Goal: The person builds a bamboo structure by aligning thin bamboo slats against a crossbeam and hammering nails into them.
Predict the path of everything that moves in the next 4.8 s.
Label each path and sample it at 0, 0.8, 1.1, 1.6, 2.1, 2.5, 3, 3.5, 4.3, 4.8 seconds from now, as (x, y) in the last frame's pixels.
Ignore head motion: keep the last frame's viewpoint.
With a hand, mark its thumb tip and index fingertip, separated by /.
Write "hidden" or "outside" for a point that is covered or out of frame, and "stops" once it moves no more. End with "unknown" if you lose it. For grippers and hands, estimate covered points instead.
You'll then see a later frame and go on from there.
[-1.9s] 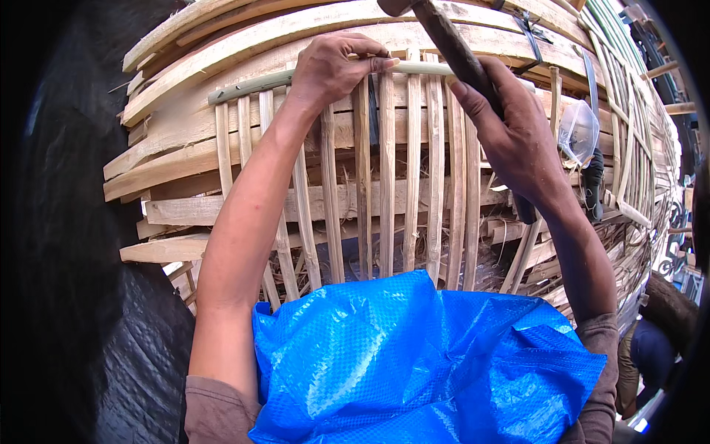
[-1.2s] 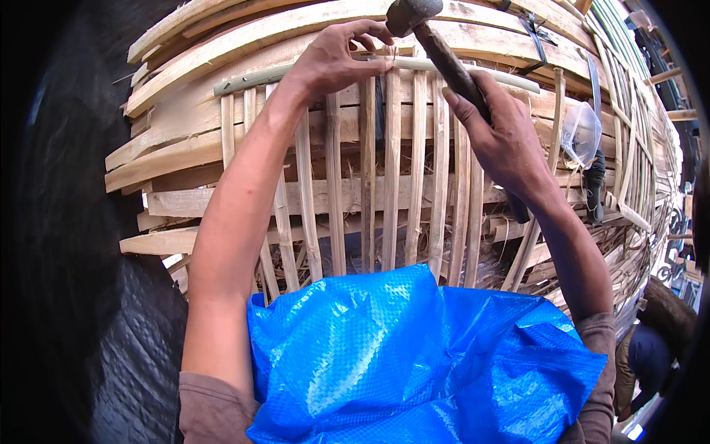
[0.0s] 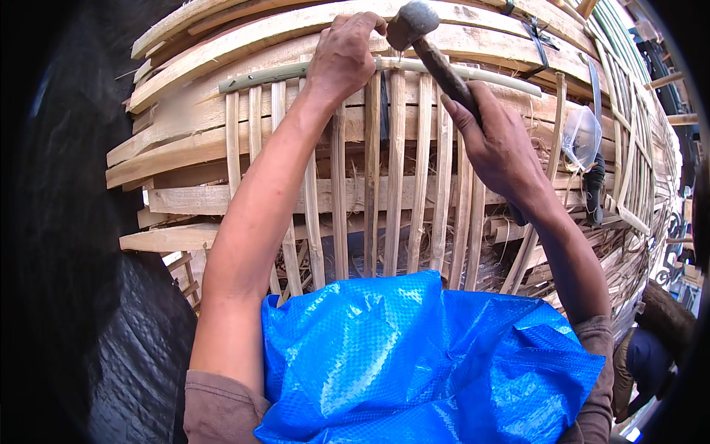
wooden-handled hammer: (457, 84) (519, 45) (502, 94) (488, 102) (482, 100) (481, 100) (482, 96) (475, 69) (467, 72) (479, 61)
green bamboo crossbeam: (388, 63) (382, 62) (390, 64) (394, 65) (394, 66) (394, 66) (404, 65) stops
small metal nail: (399, 58) (399, 58) (388, 60) (383, 60) (401, 51) (414, 56) (407, 56) stops
left hand: (356, 42)/(380, 26) (355, 42)/(369, 28) (377, 62)/(379, 53) (379, 64)/(375, 54) (400, 55)/(392, 48) (410, 58)/(405, 48) (409, 61)/(403, 53) (408, 61)/(403, 56) (411, 65)/(402, 56) (410, 67)/(397, 57)
right hand: (451, 98)/(464, 105) (494, 51)/(497, 64) (497, 112)/(494, 123) (482, 113)/(482, 125) (476, 106)/(480, 120) (475, 106)/(482, 120) (475, 103)/(478, 118) (466, 84)/(469, 100) stops

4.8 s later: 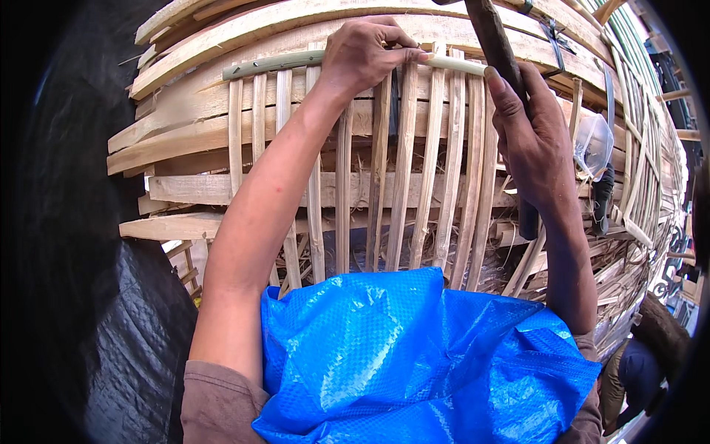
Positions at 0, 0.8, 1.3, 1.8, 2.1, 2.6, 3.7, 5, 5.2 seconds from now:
wooden-handled hammer: (503, 61) (501, 64) (494, 69) (478, 81) (479, 80) (480, 81) (476, 86) (473, 79) (495, 74)
green bamboo crossbeam: (425, 59) (426, 60) (430, 59) (430, 60) (431, 60) (430, 60) (405, 54) (400, 58) (399, 57)
left hand: (427, 60)/(415, 48) (421, 48)/(390, 21) (424, 49)/(390, 11) (424, 50)/(389, 6) (423, 50)/(388, 8) (425, 51)/(389, 8) (433, 75)/(397, 4) (367, 30)/(379, 22) (367, 27)/(381, 19)
right hand: (488, 82)/(492, 94) (484, 81)/(493, 95) (480, 86)/(487, 96) (476, 94)/(486, 105) (472, 90)/(483, 102) (475, 90)/(485, 103) (476, 93)/(484, 103) (469, 96)/(482, 108) (478, 93)/(490, 108)

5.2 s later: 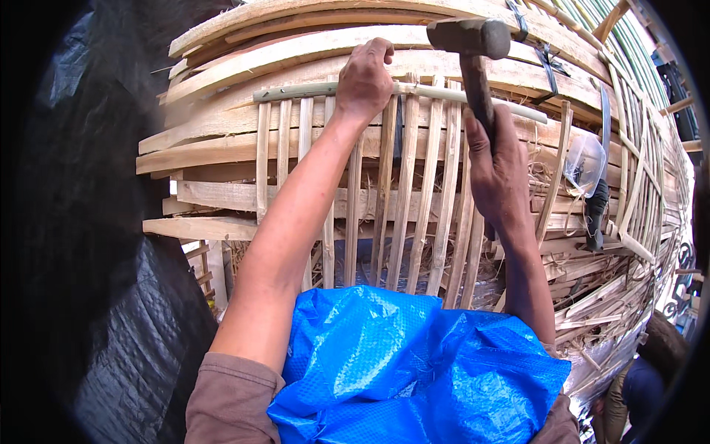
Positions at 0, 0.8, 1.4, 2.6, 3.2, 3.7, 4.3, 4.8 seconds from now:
wooden-handled hammer: (480, 102) (506, 85) (463, 100) (594, 99) (519, 79) (485, 95) (520, 219) (481, 241)
left hand: (376, 60)/(388, 53) (374, 61)/(386, 51) (375, 61)/(387, 51) (371, 60)/(383, 49) (360, 49)/(364, 42) (362, 48)/(366, 44) (409, 73)/(390, 70) (416, 68)/(392, 69)
right hand: (465, 120)/(477, 132) (481, 106)/(484, 119) (461, 112)/(475, 125) (582, 29)/(552, 44) (495, 94)/(490, 113) (472, 117)/(482, 132) (514, 227)/(512, 244) (472, 255)/(472, 264)

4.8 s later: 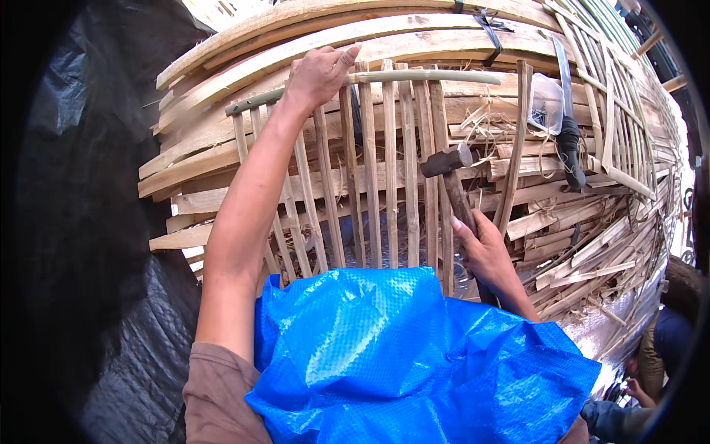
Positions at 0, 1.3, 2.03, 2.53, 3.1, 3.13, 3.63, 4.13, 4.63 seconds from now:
wooden-handled hammer: (461, 205) (461, 209) (461, 212) (457, 214) (528, 181) (534, 181) (540, 203) stops
green bamboo crossbeam: (364, 77) (364, 74) (384, 73) (363, 75) (369, 77) (372, 75) (373, 77) (370, 80) (362, 69)
left hand: (362, 53)/(347, 62) (371, 62)/(360, 57) (388, 68)/(378, 50) (385, 85)/(377, 57) (380, 87)/(374, 60) (380, 87)/(374, 60) (384, 86)/(378, 60) (379, 89)/(370, 66) (372, 80)/(360, 66)
right hand: (453, 220)/(458, 232) (448, 228)/(453, 235) (447, 232)/(452, 236) (446, 236)/(450, 237) (513, 186)/(515, 194) (518, 185)/(521, 194) (528, 200)/(529, 207) (525, 203)/(527, 208) (526, 205)/(528, 213)

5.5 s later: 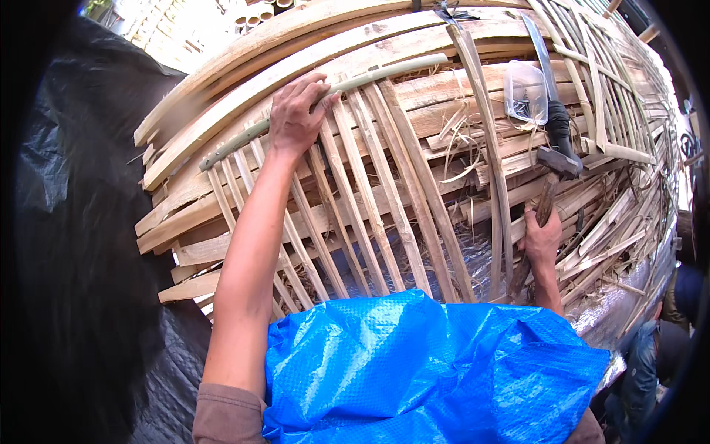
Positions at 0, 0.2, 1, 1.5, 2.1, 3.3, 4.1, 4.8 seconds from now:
wooden-handled hammer: (546, 202) (549, 204) (545, 237) stops
green bamboo crossbeam: (333, 90) (338, 87) (332, 91) (333, 92) (334, 93) (341, 94) (340, 93) (321, 102)
right hand: (528, 206)/(532, 210) (535, 208)/(548, 200) (398, 160)/(393, 132) (403, 165)/(395, 132) (403, 176)/(394, 141) (526, 95)/(525, 90) (535, 98)/(532, 91) (340, 73)/(333, 72)

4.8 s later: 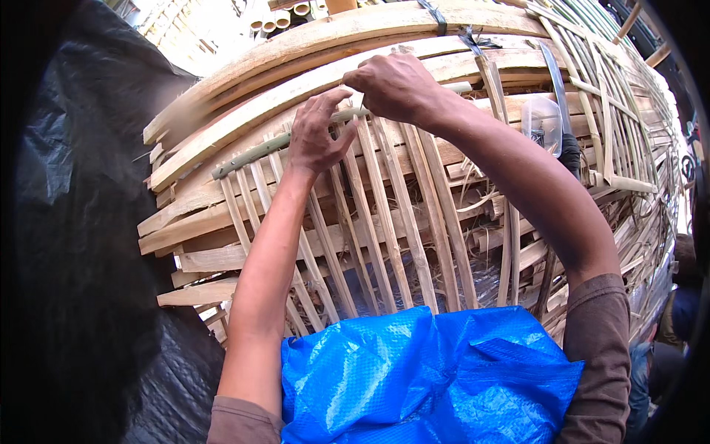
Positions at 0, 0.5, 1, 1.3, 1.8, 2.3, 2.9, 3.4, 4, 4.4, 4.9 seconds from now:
green bamboo crossbeam: (342, 115) (352, 114) (351, 114) (354, 113) (356, 114) (353, 114) (359, 112) (356, 109) (352, 114) (352, 115) (357, 111)
small metal nail: hidden (346, 95) (350, 96) (348, 99) (355, 101) (350, 102) (354, 103) (351, 101) (353, 102) stops
left hand: (352, 122)/(350, 95) (349, 102)/(342, 94) (349, 100)/(341, 86) (348, 102)/(341, 89) (352, 102)/(345, 96) (348, 103)/(342, 95) (352, 105)/(349, 97) (348, 104)/(344, 95) (351, 103)/(347, 96) stops
right hand: (364, 87)/(357, 86) (350, 91)/(346, 84) (356, 90)/(362, 89) (363, 85)/(365, 84) (365, 89)/(361, 83) (365, 97)/(359, 89) (375, 94)/(364, 80) (563, 213)/(564, 202) (545, 265)/(554, 255) stops

